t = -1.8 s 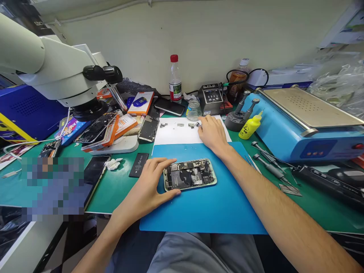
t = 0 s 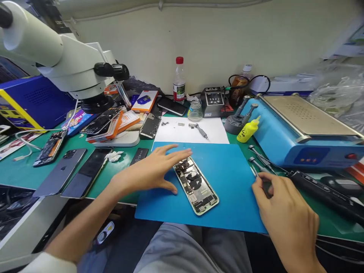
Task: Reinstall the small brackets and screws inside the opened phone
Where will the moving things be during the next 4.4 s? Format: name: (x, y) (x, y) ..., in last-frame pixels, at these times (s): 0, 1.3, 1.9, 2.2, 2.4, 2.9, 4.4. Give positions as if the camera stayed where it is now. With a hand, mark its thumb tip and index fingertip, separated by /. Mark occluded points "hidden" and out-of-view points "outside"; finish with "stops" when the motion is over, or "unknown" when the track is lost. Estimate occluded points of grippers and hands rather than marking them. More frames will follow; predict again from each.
opened phone with pale green frame: (195, 183) (192, 177) stops
left hand: (178, 191)/(196, 155) (173, 192)/(169, 164) (170, 187)/(167, 164) (170, 187)/(167, 164) (169, 186)/(167, 164) (170, 187)/(167, 164) (170, 191)/(168, 163)
right hand: (257, 180)/(259, 177) (175, 176)/(173, 178) (176, 179)/(169, 183) (174, 177)/(169, 184) (172, 178)/(168, 181) (169, 179)/(169, 180) (174, 177)/(171, 182)

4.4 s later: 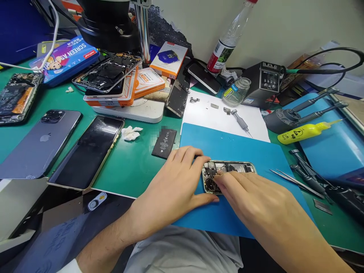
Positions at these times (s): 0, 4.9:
opened phone with pale green frame: (229, 176) (253, 189)
left hand: (216, 197)/(212, 160) (54, 181)/(58, 173)

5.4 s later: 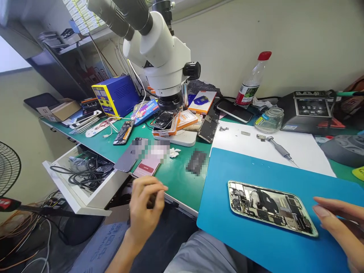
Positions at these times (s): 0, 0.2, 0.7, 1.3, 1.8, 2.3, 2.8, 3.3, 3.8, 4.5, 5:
opened phone with pale green frame: (270, 207) (270, 207) (271, 210) (274, 210) (264, 204) (262, 200) (258, 200) (269, 208) (278, 239) (276, 246) (278, 247)
left hand: (160, 188)/(165, 187) (213, 191)/(218, 188) (246, 195)/(250, 184) (247, 195)/(246, 187) (243, 187)/(241, 184) (244, 185)/(239, 183) (245, 185)/(240, 182) (235, 178)/(237, 176) (254, 219)/(250, 221) (256, 206)/(253, 205) (256, 204)/(255, 205)

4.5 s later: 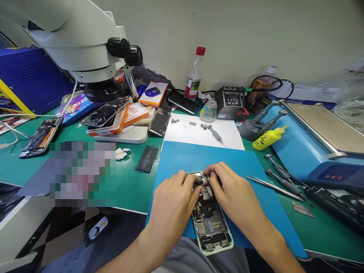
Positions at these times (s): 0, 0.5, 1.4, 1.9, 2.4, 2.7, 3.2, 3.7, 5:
left hand: (197, 185)/(195, 185) (197, 184)/(196, 184) (197, 186)/(197, 185) (197, 186)/(197, 185) (197, 187)/(198, 186) (201, 184)/(202, 184) (175, 122)/(176, 122) (173, 127)/(172, 125) (176, 125)/(172, 128)
right hand: (212, 173)/(206, 175) (212, 171)/(207, 175) (211, 172)/(206, 175) (212, 172)/(207, 176) (214, 173)/(210, 176) (228, 169)/(223, 167) (227, 171)/(221, 162) (224, 171)/(218, 159) (221, 170)/(219, 156)

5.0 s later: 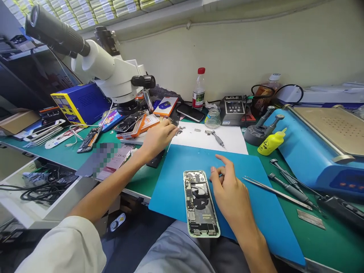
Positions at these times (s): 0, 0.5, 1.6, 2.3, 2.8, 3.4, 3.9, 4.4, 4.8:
opened phone with pale green frame: (200, 202) (200, 202) (198, 200) (196, 198) (193, 195) (192, 195) stops
left hand: (177, 130)/(176, 133) (205, 249)/(185, 222) (182, 194)/(187, 185) (181, 194)/(186, 185) (181, 193)/(188, 180) (182, 191)/(186, 184) stops
right hand: (213, 167)/(215, 157) (214, 164)/(210, 174) (188, 176)/(188, 179) (185, 174)/(188, 180) (190, 167)/(192, 167) (188, 175)/(185, 171) (188, 175)/(186, 174) (194, 173)/(194, 170) (192, 174)/(191, 173)

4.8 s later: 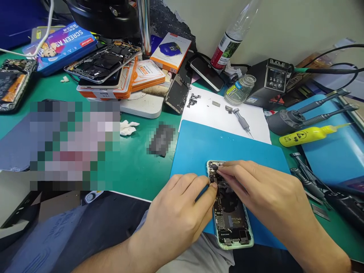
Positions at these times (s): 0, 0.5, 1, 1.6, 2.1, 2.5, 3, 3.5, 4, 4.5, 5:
opened phone with pale green frame: (229, 205) (230, 207) (236, 207) (232, 206) (228, 204) (228, 204) (248, 210) (228, 187) (226, 187) (228, 188) (225, 188)
left hand: (209, 197)/(217, 185) (209, 198)/(218, 187) (209, 201)/(213, 208) (227, 242)/(219, 230) (201, 225)/(204, 213) (212, 242)/(231, 226) (223, 212)/(272, 181) (224, 206)/(218, 173) (220, 205)/(220, 192) (218, 203)/(218, 192) (217, 204)/(217, 196)
right hand: (227, 174)/(223, 171) (229, 176)/(224, 172) (267, 177)/(255, 173) (270, 183)/(255, 178) (271, 185)/(256, 177) (282, 178)/(266, 173) (299, 182)/(275, 174) (253, 204)/(254, 198) (246, 203)/(235, 198) (261, 193)/(264, 187) (250, 202)/(255, 200)

